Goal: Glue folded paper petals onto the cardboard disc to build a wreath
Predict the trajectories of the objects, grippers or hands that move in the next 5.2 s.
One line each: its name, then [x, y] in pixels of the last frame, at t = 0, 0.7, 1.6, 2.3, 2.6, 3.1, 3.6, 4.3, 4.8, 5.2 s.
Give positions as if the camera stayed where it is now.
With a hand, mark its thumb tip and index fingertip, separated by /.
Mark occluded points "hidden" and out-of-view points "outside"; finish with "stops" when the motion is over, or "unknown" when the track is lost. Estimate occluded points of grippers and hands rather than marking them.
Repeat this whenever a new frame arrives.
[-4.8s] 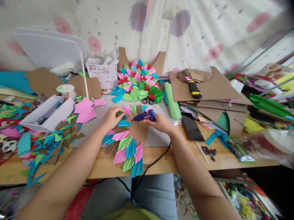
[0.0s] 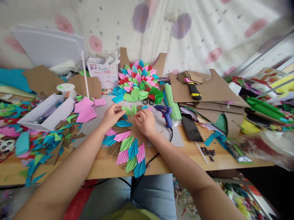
left hand: [126, 111]/[122, 108] [126, 114]/[126, 110] [126, 112]/[125, 109] [127, 116]/[129, 113] [127, 116]/[129, 110] [127, 116]/[128, 112] [127, 117]/[129, 112] [125, 111]/[121, 108] [122, 108]/[117, 105] [123, 111]/[118, 105]

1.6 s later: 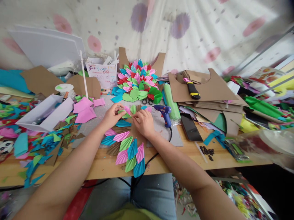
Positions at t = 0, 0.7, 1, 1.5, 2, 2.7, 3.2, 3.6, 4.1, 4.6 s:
left hand: [126, 112]/[124, 109] [127, 116]/[128, 113] [126, 116]/[129, 111] [127, 116]/[128, 112] [127, 117]/[129, 112] [125, 112]/[121, 108] [121, 108]/[117, 106] [123, 111]/[118, 105] [123, 113]/[117, 105] [119, 110]/[115, 105]

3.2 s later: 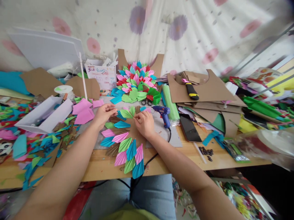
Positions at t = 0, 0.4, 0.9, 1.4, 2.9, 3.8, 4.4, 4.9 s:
left hand: [120, 109]/[116, 107] [121, 112]/[117, 106] [122, 114]/[117, 106] [118, 111]/[114, 106] [115, 117]/[116, 111] [116, 116]/[117, 111] [124, 118]/[127, 116] [122, 114]/[124, 113]

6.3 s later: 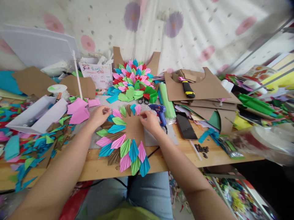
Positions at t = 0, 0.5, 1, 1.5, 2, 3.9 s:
cardboard disc wreath with paper petals: [132, 132] [129, 130] [129, 125] stops
left hand: [111, 112]/[110, 110] [104, 107]/[104, 106] [95, 103]/[96, 102] [96, 105]/[97, 102] [97, 105]/[98, 102] [93, 102]/[93, 101]
right hand: [142, 118]/[140, 116] [139, 118]/[135, 114] [138, 114]/[132, 111] [134, 111]/[130, 109] [134, 115]/[131, 112] [137, 117]/[133, 115]

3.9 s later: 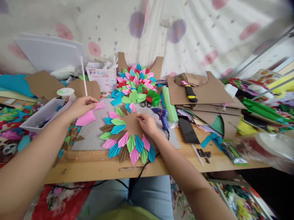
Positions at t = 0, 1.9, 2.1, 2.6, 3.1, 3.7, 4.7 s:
small stack of brown paper pieces: hidden hidden hidden hidden hidden [132, 97] [129, 91]
left hand: [98, 105]/[99, 104] [132, 102]/[131, 105] [130, 102]/[129, 104] [126, 96]/[126, 100] [126, 98]/[124, 102] [131, 101]/[130, 97] [131, 94]/[129, 95]
right hand: [140, 120]/[136, 118] [136, 104]/[132, 100] [132, 102]/[129, 98] [136, 101]/[136, 101] [134, 97]/[135, 100] [139, 99]/[138, 101] [142, 110]/[138, 109]

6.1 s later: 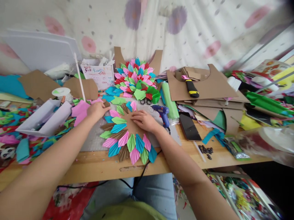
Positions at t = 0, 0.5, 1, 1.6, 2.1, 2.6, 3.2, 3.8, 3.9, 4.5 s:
brown paper piece: [106, 105] [106, 106] [133, 106] [135, 116] stops
left hand: [110, 108]/[105, 112] [106, 110]/[102, 106] [131, 109]/[126, 104] [132, 120]/[132, 120] [130, 122]/[130, 121] [129, 120]/[129, 119] [130, 120]/[129, 120] stops
right hand: [134, 120]/[130, 119] [137, 119]/[134, 117] [135, 112]/[134, 106] [138, 119]/[133, 113] [140, 122]/[138, 122] [139, 117]/[136, 118] [138, 120]/[137, 120] [141, 118]/[139, 119] [141, 118]/[140, 119] [139, 120]/[136, 121]

